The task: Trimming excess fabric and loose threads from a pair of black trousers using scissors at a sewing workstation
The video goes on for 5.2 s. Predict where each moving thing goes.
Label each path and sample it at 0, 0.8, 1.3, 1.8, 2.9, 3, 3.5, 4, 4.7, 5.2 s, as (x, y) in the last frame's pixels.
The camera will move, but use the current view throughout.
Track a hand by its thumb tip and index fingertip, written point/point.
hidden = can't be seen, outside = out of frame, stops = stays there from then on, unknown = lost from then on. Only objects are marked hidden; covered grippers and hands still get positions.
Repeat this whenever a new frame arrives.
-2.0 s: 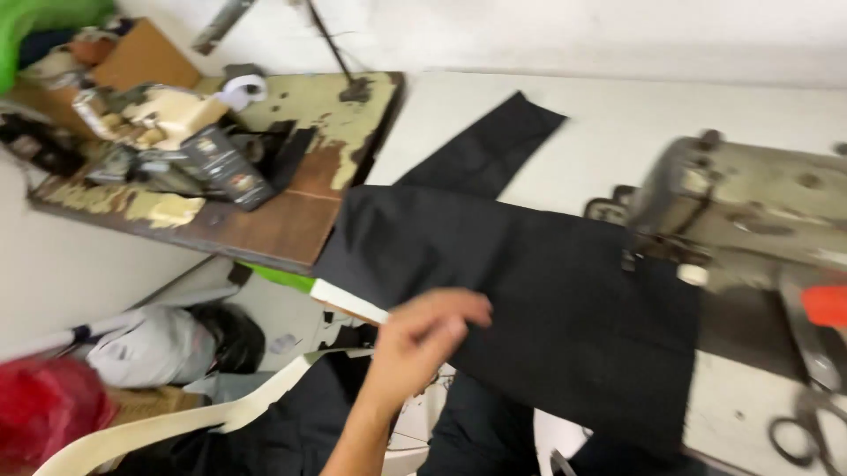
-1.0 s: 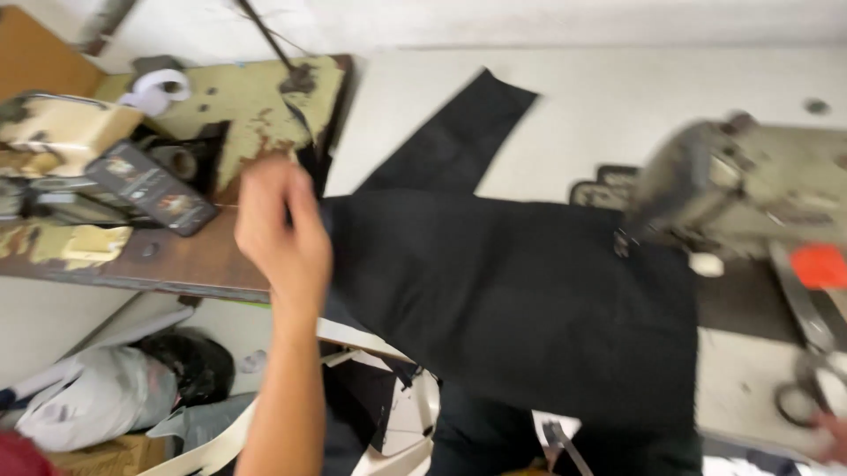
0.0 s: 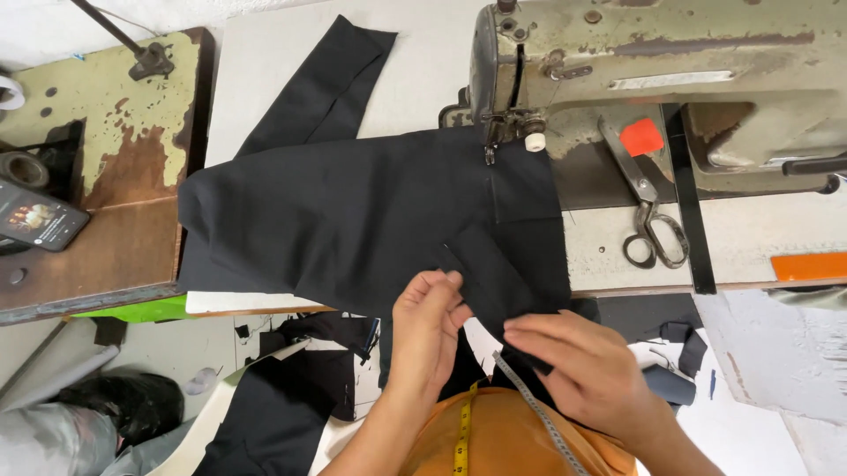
small black fabric strip: (495, 284) (492, 313) (486, 322) (489, 319) (477, 324) (488, 317) (486, 306) (479, 189) (476, 164) (470, 146)
left hand: (457, 277)/(449, 280) (482, 288)/(485, 290) (479, 289)/(484, 287) (480, 290)/(485, 293) (483, 288)/(491, 279) (483, 290)/(491, 280) (487, 294)/(495, 286) (474, 193)/(476, 197) (470, 161)/(468, 163) (470, 166)/(469, 160)
right hand: (541, 347)/(509, 332) (505, 281)/(503, 273) (502, 284)/(495, 275) (501, 285)/(492, 279) (510, 297)/(494, 291) (518, 300)/(498, 283) (505, 288)/(503, 297) (496, 196)/(493, 204) (520, 215)/(499, 194) (505, 196)/(490, 182)

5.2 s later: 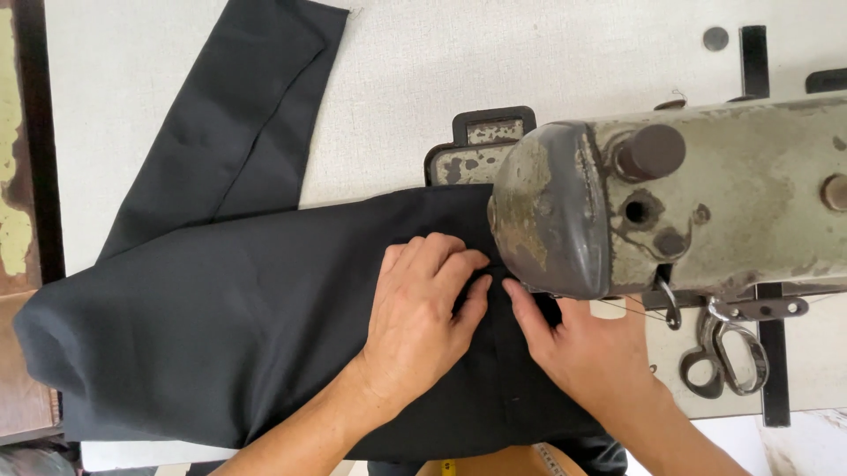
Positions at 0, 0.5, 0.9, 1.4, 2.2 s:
black trouser panel: (281, 311) (281, 311) (281, 311) (281, 311) (291, 324)
small black fabric strip: (513, 354) (489, 346) (492, 356) (490, 353) (492, 365)
left hand: (485, 277)/(483, 266) (483, 287)/(486, 272) (491, 288)/(487, 285) (486, 284)/(487, 281) (494, 333)/(506, 296)
right hand: (529, 298)/(509, 282) (492, 363)/(498, 315) (495, 376)/(503, 323) stops

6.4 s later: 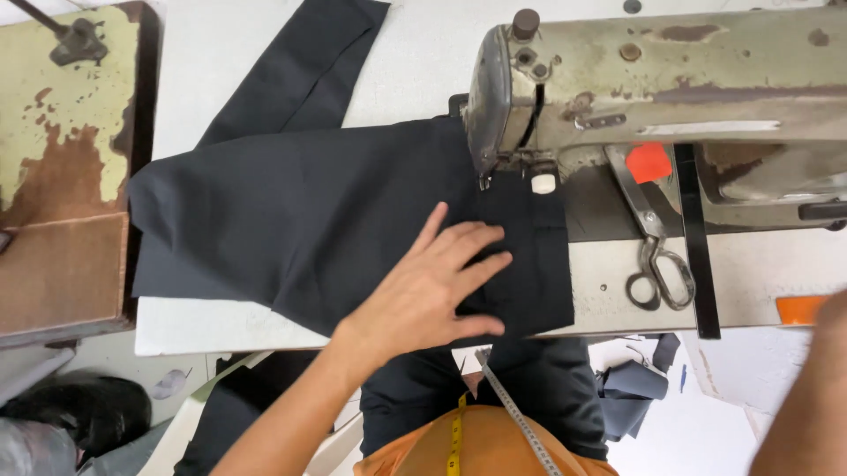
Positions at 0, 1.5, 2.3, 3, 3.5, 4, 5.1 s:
black trouser panel: (337, 218) (343, 239) (345, 233) (333, 196) (335, 185) (343, 178) (338, 188)
small black fabric strip: (510, 245) (508, 255) (511, 230) (507, 224) (507, 206) (513, 202) (506, 220)
left hand: (501, 315)/(505, 253) (509, 350)/(502, 301) (479, 291)/(482, 278) (488, 238)/(468, 172) (486, 218)/(466, 153) (493, 248)/(489, 223) (492, 312)/(492, 273)
right hand: (828, 240)/(819, 218) (508, 261)/(500, 255) (508, 259)/(501, 255) (538, 254)/(498, 235) (537, 236)/(497, 213) (510, 210)/(510, 205) (503, 239)/(502, 240)

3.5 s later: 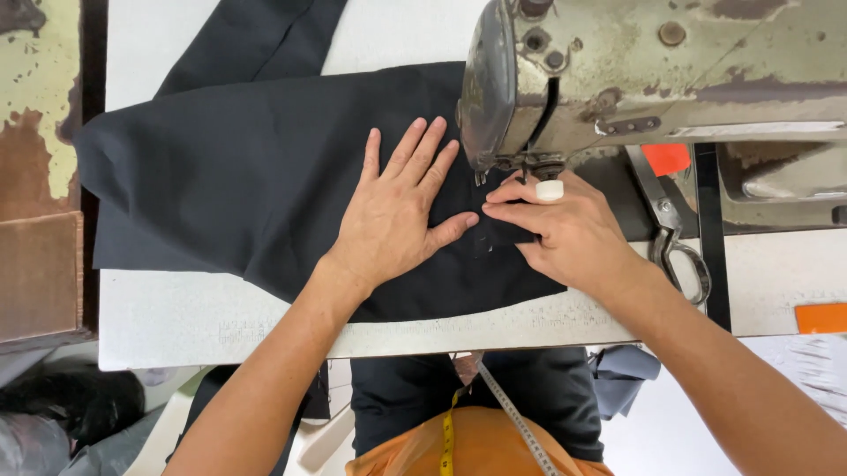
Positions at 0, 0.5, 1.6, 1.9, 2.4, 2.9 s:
black trouser panel: (304, 178) (311, 173) (305, 185) (307, 188) (307, 184) (301, 160)
small black fabric strip: (500, 198) (507, 200) (498, 222) (499, 219) (500, 212) (502, 193)
left hand: (477, 215)/(453, 140) (484, 250)/(480, 222) (483, 322)/(482, 279) (482, 321)/(483, 280) (476, 293)/(475, 259) (465, 276)/(468, 240)
right hand: (534, 232)/(489, 207) (503, 207)/(503, 201) (496, 239)/(495, 241) (494, 240)/(492, 243) (491, 250)/(494, 253) (501, 252)/(489, 235)

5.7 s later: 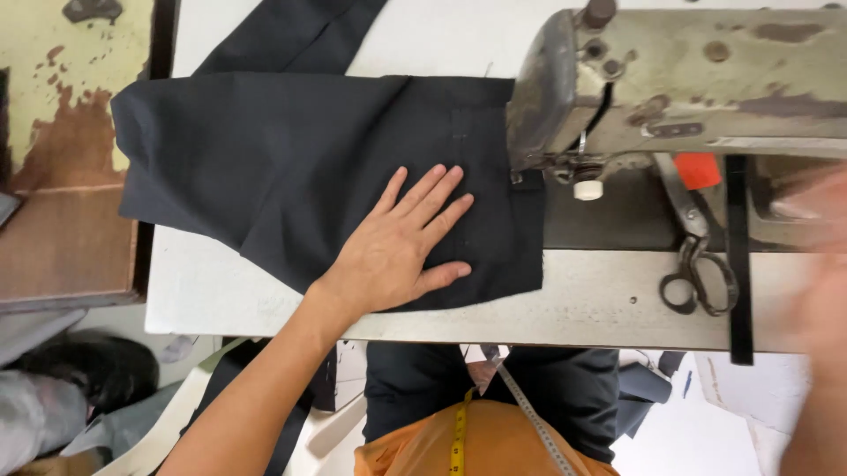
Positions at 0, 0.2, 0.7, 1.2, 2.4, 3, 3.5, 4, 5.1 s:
black trouser panel: (324, 178) (306, 200) (303, 206) (299, 204) (304, 216) (303, 213) (308, 232) (297, 247) (281, 238)
small black fabric strip: (482, 178) (468, 189) (469, 207) hidden (458, 238) (457, 220) hidden hidden hidden
left hand: (471, 269)/(472, 198) (456, 294)/(458, 221) (452, 295)/(457, 225) (408, 230)/(409, 237) (437, 289)/(430, 292) (425, 266)/(423, 275) (423, 289)/(407, 299) (441, 274)/(441, 233) (412, 263)/(433, 261)
right hand: (668, 258)/(664, 239) (474, 264)/(479, 234) (525, 235)/(550, 270) (529, 265)/(516, 239) (454, 362)/(442, 331) (466, 358)/(443, 331) (481, 332)/(475, 316) (477, 290)/(482, 233) (448, 294)/(457, 225)

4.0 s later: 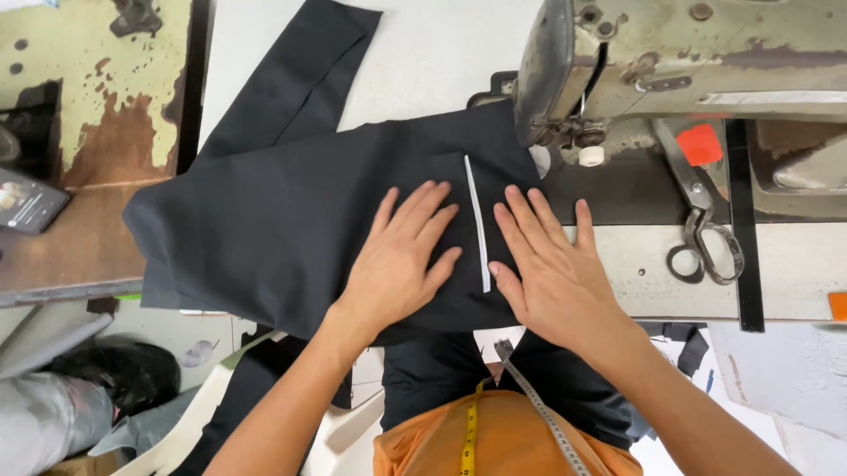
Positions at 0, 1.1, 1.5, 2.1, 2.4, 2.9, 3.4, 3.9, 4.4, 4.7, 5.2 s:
black trouser panel: (324, 225) (310, 216) (318, 230) (321, 259) (317, 262) (326, 255) (321, 256) (325, 257) stops
metal tailor scissors: (699, 206) (699, 206) (699, 206) (699, 206) (699, 206) (699, 206) (656, 183) (543, 361) (541, 364) (536, 348) (537, 348)
left hand: (459, 249)/(458, 210) (431, 238)/(451, 236) (464, 230)/(454, 221) (462, 274)/(464, 253) (478, 268)/(477, 257) (492, 255)/(490, 244) (481, 253)/(485, 249) (478, 259)/(488, 256) stops
right hand: (494, 263)/(496, 210) (466, 269)/(473, 204) (467, 267)/(473, 204) (483, 310)/(487, 250) (482, 270)/(483, 249) (522, 233)/(527, 224) (659, 212)/(659, 184) (514, 308)/(508, 329) (516, 307)/(509, 327) (517, 292)/(499, 318) (511, 283)/(501, 316)

